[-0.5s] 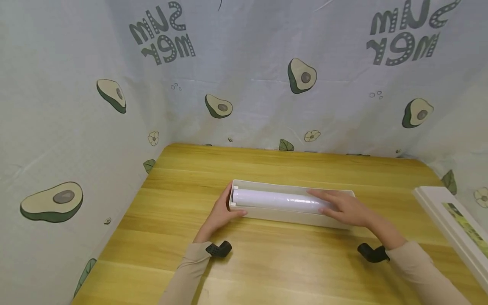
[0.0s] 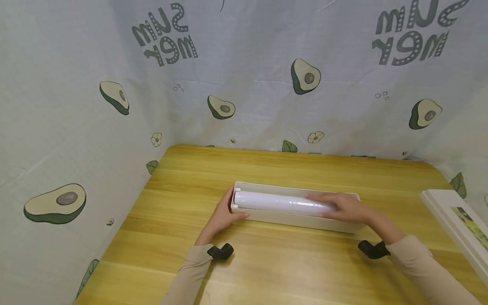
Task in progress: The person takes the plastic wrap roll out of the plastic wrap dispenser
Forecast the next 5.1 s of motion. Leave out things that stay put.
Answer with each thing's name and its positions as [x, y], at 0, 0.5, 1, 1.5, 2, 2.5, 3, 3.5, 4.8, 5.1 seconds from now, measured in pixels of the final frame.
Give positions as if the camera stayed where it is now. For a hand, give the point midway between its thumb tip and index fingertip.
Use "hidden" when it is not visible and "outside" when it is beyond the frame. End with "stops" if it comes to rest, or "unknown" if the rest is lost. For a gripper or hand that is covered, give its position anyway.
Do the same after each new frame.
white plastic wrap roll: [294, 204] [295, 202] [299, 196] [310, 197] [320, 198] [330, 198] [341, 199] [352, 199] [382, 207] [386, 208]
right hand: [322, 207] [325, 205] [333, 202] [344, 205] [354, 208] [364, 209] [379, 214] [391, 215] [424, 228] [428, 229]

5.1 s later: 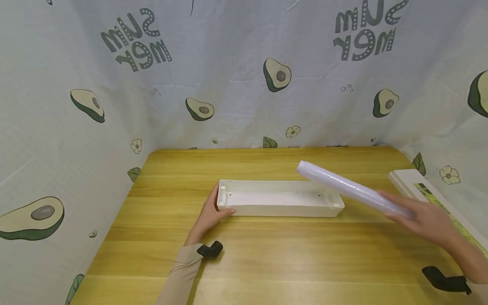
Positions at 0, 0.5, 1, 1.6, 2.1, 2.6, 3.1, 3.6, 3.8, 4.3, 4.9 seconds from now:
white plastic wrap roll: [356, 190] [364, 190] [368, 190] [374, 190] [380, 190] [386, 190] [391, 191] [392, 193] [394, 194] [395, 196] [396, 197]
right hand: [392, 204] [400, 205] [405, 206] [411, 207] [417, 208] [424, 207] [428, 208] [428, 209] [429, 209] [429, 210] [428, 213]

